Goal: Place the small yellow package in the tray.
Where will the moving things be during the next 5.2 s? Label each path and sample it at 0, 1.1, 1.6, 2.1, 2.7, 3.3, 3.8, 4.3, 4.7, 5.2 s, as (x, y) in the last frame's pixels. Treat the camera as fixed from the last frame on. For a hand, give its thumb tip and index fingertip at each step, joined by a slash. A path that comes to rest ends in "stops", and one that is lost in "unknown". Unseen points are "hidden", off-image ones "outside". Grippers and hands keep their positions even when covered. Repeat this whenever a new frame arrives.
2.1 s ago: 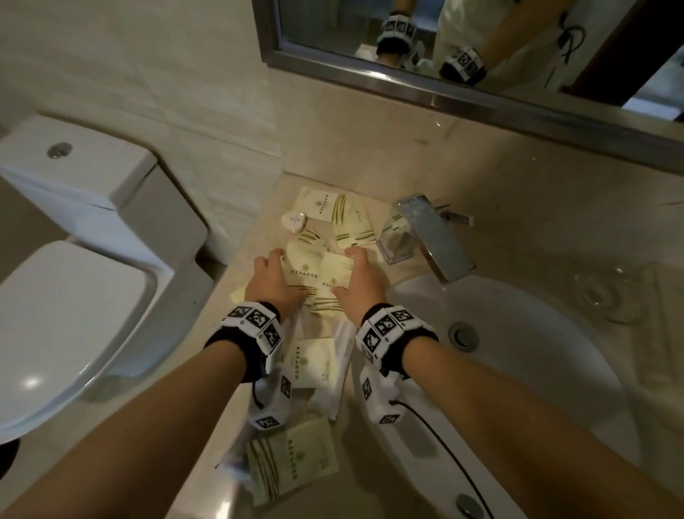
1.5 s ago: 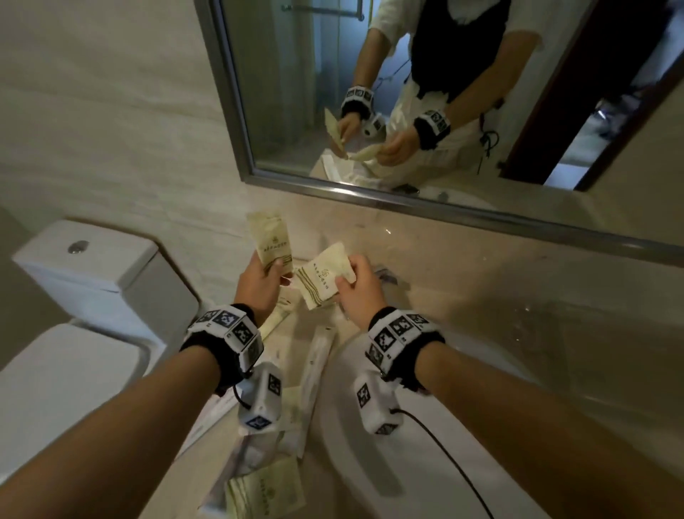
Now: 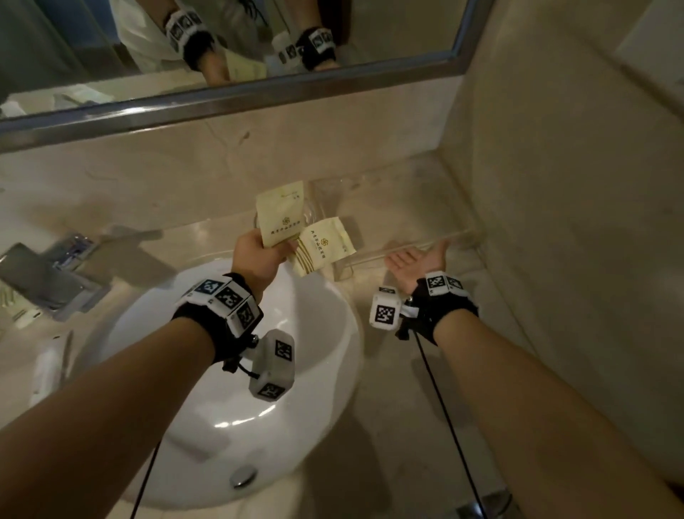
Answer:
small yellow striped packet: (282, 212) (324, 213) (311, 203) (316, 203) (289, 223) (288, 233) (388, 270) (451, 271) (433, 277) (426, 260)
small yellow striped packet: (323, 245) (364, 253) (355, 246) (363, 251) (398, 288) (375, 274) (381, 275) (389, 277) stops
clear acrylic drawer tray: (398, 223) (412, 264) (417, 284) stops
left hand: (293, 244)/(289, 229) (334, 247)/(331, 229) (320, 241)/(317, 219) (329, 244)/(327, 223) (297, 260)/(295, 243) (294, 266)/(298, 249) (373, 276)/(377, 273) (364, 270)/(365, 276) (360, 261)/(361, 267) (344, 263)/(346, 268)
right hand: (446, 237)/(402, 248) (417, 288)/(407, 288) (425, 314)/(429, 312) (408, 254)/(394, 288) (408, 291)/(415, 285) (386, 263)/(408, 277) (393, 269)/(387, 262) (470, 269)/(485, 248) (435, 306)/(445, 270) (445, 265)/(444, 248)

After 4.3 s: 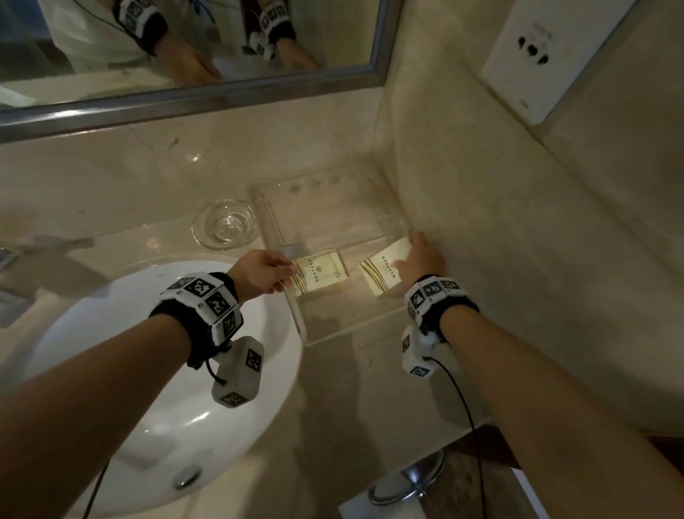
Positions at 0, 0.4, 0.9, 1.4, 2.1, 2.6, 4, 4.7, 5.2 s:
small yellow striped packet: (386, 265) (370, 272) (363, 256) (387, 250) stops
small yellow striped packet: hidden hidden hidden outside outside outside outside outside (160, 200)
small yellow striped packet: hidden hidden hidden outside outside outside outside (55, 287) (243, 249)
left hand: (297, 268)/(298, 273) (294, 259)/(295, 264) (278, 262)/(279, 266) (96, 293)/(95, 303) outside outside outside outside (157, 229)/(155, 209)
right hand: (399, 262)/(412, 242) (370, 298)/(379, 264) (377, 259)/(376, 245) (126, 262)/(128, 260) outside outside outside outside (176, 215)/(188, 215)

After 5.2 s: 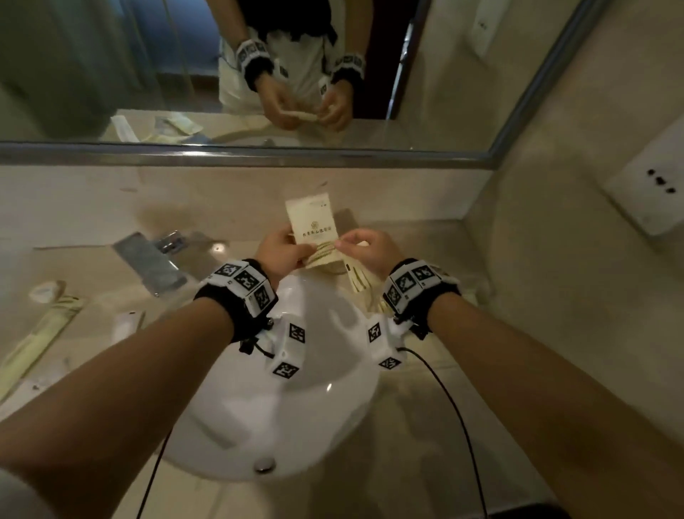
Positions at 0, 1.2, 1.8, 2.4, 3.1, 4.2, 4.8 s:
small yellow striped packet: (313, 227) (406, 310) (416, 307) stops
small yellow striped packet: (358, 278) (436, 329) (454, 306) (463, 307) (472, 309) (466, 311) (459, 300)
left hand: (316, 250)/(314, 234) (362, 284)/(365, 276) (443, 289)/(434, 293) (446, 295)/(449, 289) (428, 295)/(435, 281) (410, 318)/(408, 311) (434, 317)/(434, 314)
right hand: (335, 243)/(337, 244) (424, 305)/(432, 307) (468, 263)/(453, 298) (467, 286)/(458, 310) (500, 306)/(497, 303) (431, 319)/(426, 317) (466, 314)/(462, 318)

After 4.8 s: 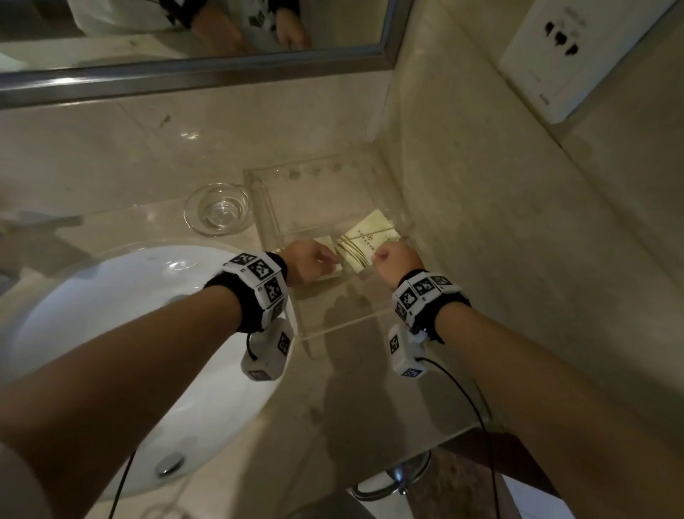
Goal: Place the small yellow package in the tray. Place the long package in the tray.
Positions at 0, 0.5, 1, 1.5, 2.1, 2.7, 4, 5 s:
small yellow striped packet: hidden hidden hidden hidden hidden outside outside (192, 291)
small yellow striped packet: hidden hidden hidden hidden hidden hidden outside (141, 329)
left hand: (334, 267)/(338, 261) (358, 267)/(358, 257) (343, 267)/(343, 265) (312, 266)/(315, 263) (293, 256)/(300, 253) outside outside (144, 294)/(146, 308)
right hand: (376, 255)/(376, 259) (379, 263)/(380, 249) (363, 259)/(357, 258) (348, 269)/(343, 261) (335, 262)/(333, 265) outside outside (223, 289)/(223, 274)

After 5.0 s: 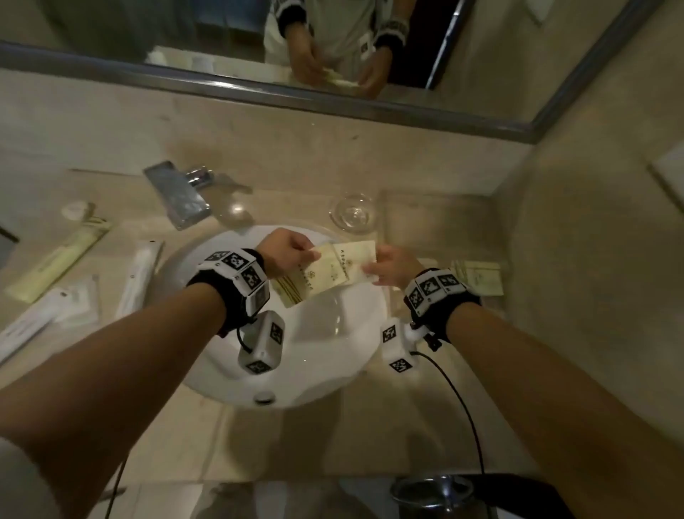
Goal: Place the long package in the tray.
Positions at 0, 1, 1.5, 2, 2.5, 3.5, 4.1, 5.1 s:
small yellow striped packet: (349, 262) (416, 272) stops
small yellow striped packet: (302, 278) (372, 266) (415, 270) (484, 292) (476, 275) stops
left hand: (319, 253)/(316, 263) (381, 243)/(375, 252) (427, 249)/(420, 256) (426, 258)/(432, 262) (413, 255)/(418, 259) (47, 271)/(55, 275) outside (19, 293)/(29, 276)
right hand: (362, 270)/(360, 260) (431, 276)/(431, 278) (428, 274)/(431, 279) (493, 302)/(497, 306) (488, 290)/(483, 287) (139, 263)/(142, 275) (64, 268)/(50, 255) (43, 255)/(37, 254)

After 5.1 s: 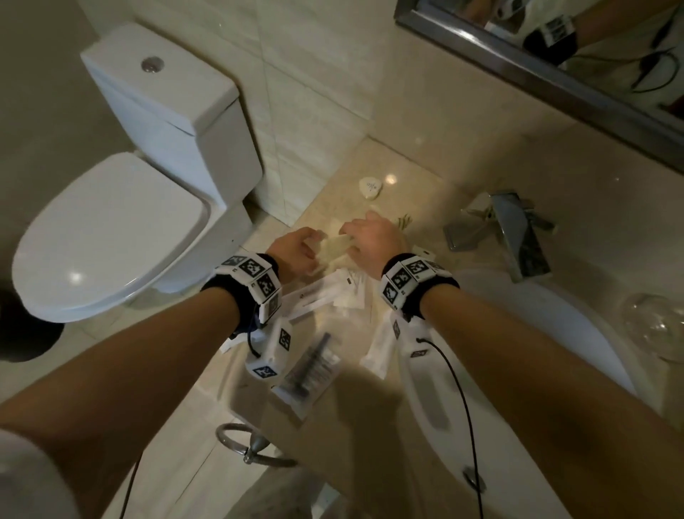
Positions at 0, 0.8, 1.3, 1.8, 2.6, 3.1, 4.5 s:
long yellow packet: (358, 241) (532, 214) outside outside outside outside outside
long yellow packet: (326, 260) (409, 253) (566, 315) outside outside outside outside
left hand: (320, 262)/(324, 244) (417, 188)/(417, 190) (611, 328)/(605, 303) outside outside outside outside
right hand: (352, 236)/(341, 228) (527, 212)/(522, 192) outside outside outside outside outside

